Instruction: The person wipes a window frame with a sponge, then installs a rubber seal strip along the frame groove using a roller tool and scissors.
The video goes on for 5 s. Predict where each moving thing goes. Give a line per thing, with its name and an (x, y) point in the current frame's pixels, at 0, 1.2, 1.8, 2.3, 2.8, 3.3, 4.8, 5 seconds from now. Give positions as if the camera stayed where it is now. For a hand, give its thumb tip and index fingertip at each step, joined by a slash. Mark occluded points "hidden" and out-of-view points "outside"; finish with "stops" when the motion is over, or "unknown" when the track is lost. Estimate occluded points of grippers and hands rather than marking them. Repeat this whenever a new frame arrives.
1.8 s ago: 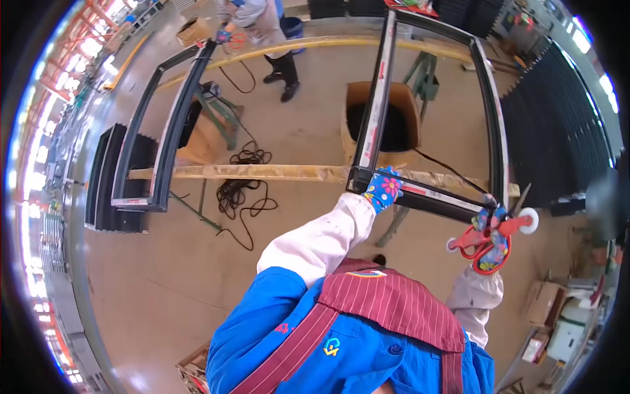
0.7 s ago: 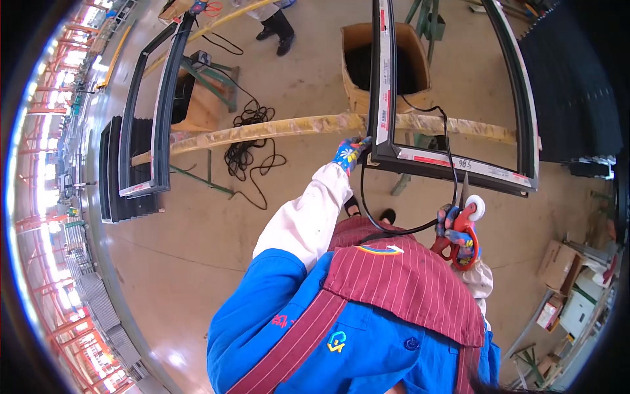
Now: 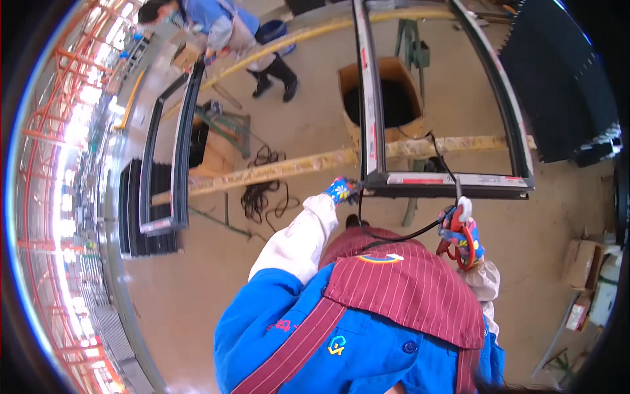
black window frame: (448, 183) (472, 198) (477, 221) stops
red-handled scissors: (460, 227) hidden (396, 377) (429, 324) (405, 294) (392, 247) (416, 260) (420, 251)
red roller tool with white wheels: (459, 219) (381, 226) (407, 382) (446, 327) (402, 295) (403, 276) stops
black rubber seal strip: (418, 232) (410, 177) (422, 321) (497, 278) (467, 262) (462, 262) (449, 252) (451, 272)
left hand: (362, 184)/(360, 188) (381, 173)/(398, 157) (419, 95)/(419, 93) (425, 316)/(457, 324) (392, 295)/(420, 300) (389, 246)/(388, 242) (419, 251)/(425, 254) (429, 246)/(429, 251)
right hand: (446, 235)/(448, 222) (383, 225)/(395, 225) (411, 372)/(414, 370) (451, 320)/(452, 318) (398, 286)/(409, 279) (401, 262)/(406, 264) stops

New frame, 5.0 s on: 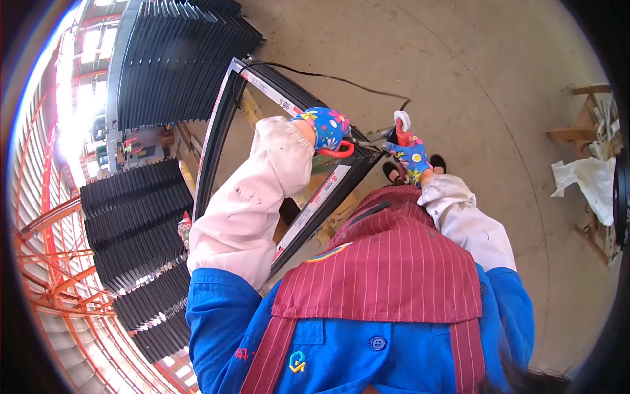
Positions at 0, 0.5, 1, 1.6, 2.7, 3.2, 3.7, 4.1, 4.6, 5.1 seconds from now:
red-handled scissors: (346, 146) (350, 142) (350, 138) (349, 135) (396, 147) (370, 103) (268, 179) (355, 42) (328, 43) (284, 84)
red roller tool with white wheels: (403, 138) (401, 137) (399, 137) (386, 141) (455, 144) (454, 120) (277, 74) (352, 24) (316, 39) (274, 85)
black rubber seal strip: (359, 87) (352, 90) (351, 87) (346, 91) (405, 119) (386, 76) (317, 95) (304, 62) (364, 67) (343, 91)
left hand: (332, 142)/(343, 134) (333, 142)/(349, 133) (333, 142)/(349, 133) (335, 133)/(352, 128) (386, 146)/(401, 136) (366, 112)/(368, 103) (266, 165)/(253, 163) (352, 44)/(316, 51) (367, 176)/(368, 173) (370, 163)/(372, 161)
right hand: (384, 146)/(386, 135) (383, 145)/(385, 131) (383, 145)/(384, 129) (375, 155)/(375, 143) (448, 136)/(444, 139) (446, 100)/(441, 104) (276, 76)/(265, 82) (352, 32)/(340, 41) (317, 43)/(324, 54) (271, 78)/(284, 94)

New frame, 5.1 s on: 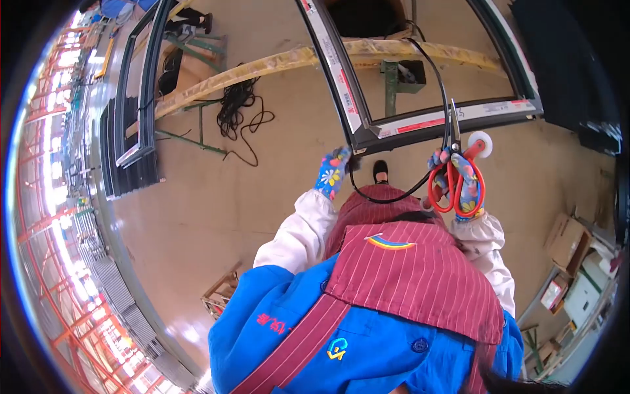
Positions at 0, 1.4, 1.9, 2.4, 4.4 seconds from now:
red-handled scissors: (456, 169) (596, 152) (586, 166) (583, 173) (528, 159)
red roller tool with white wheels: (465, 160) (590, 149) (582, 168) (580, 173) (528, 141)
black rubber seal strip: (413, 190) (567, 140) (513, 150) (518, 154) (558, 111)
left hand: (348, 148)/(351, 148) (352, 153)/(353, 155) (363, 154)/(367, 152) (376, 149)/(368, 149) (530, 187)/(521, 145)
right hand: (470, 168)/(450, 155) (611, 139)/(603, 135) (592, 164)/(588, 157) (593, 169)/(583, 155) (518, 146)/(518, 129)

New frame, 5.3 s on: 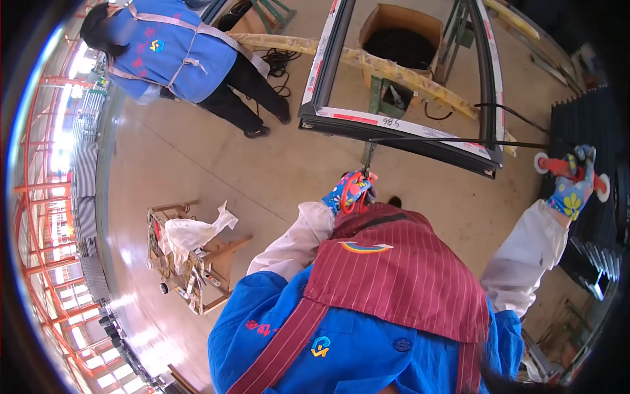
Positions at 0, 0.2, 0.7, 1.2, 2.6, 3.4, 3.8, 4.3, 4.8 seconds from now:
black window frame: (399, 130) (399, 130) (399, 130) (405, 134) (394, 129) (405, 137) (405, 138) (408, 137) (410, 137)
red-handled scissors: (361, 182) (364, 180) (367, 159) (362, 84) (515, 106) (508, 105) (509, 107) (510, 105) (513, 109)
red roller tool with white wheels: (569, 171) (561, 197) (551, 209) (516, 145) (507, 107) (503, 110) stops
black rubber seal strip: (472, 141) (509, 163) (490, 198) (449, 110) (404, 62) stops
left hand: (369, 183)/(375, 178) (371, 180)/(376, 179) (382, 164)/(385, 152) (377, 88)/(379, 83) (471, 120)/(472, 120) (371, 135)/(369, 143) (397, 160)/(401, 166) (381, 104)/(378, 100) (379, 142)/(373, 143)
right hand: (586, 158)/(587, 148) (576, 183)/(578, 177) (540, 208)/(534, 195) (509, 154)/(503, 145) (512, 94)/(500, 88) (508, 97)/(497, 91) (509, 97)/(498, 92) stops

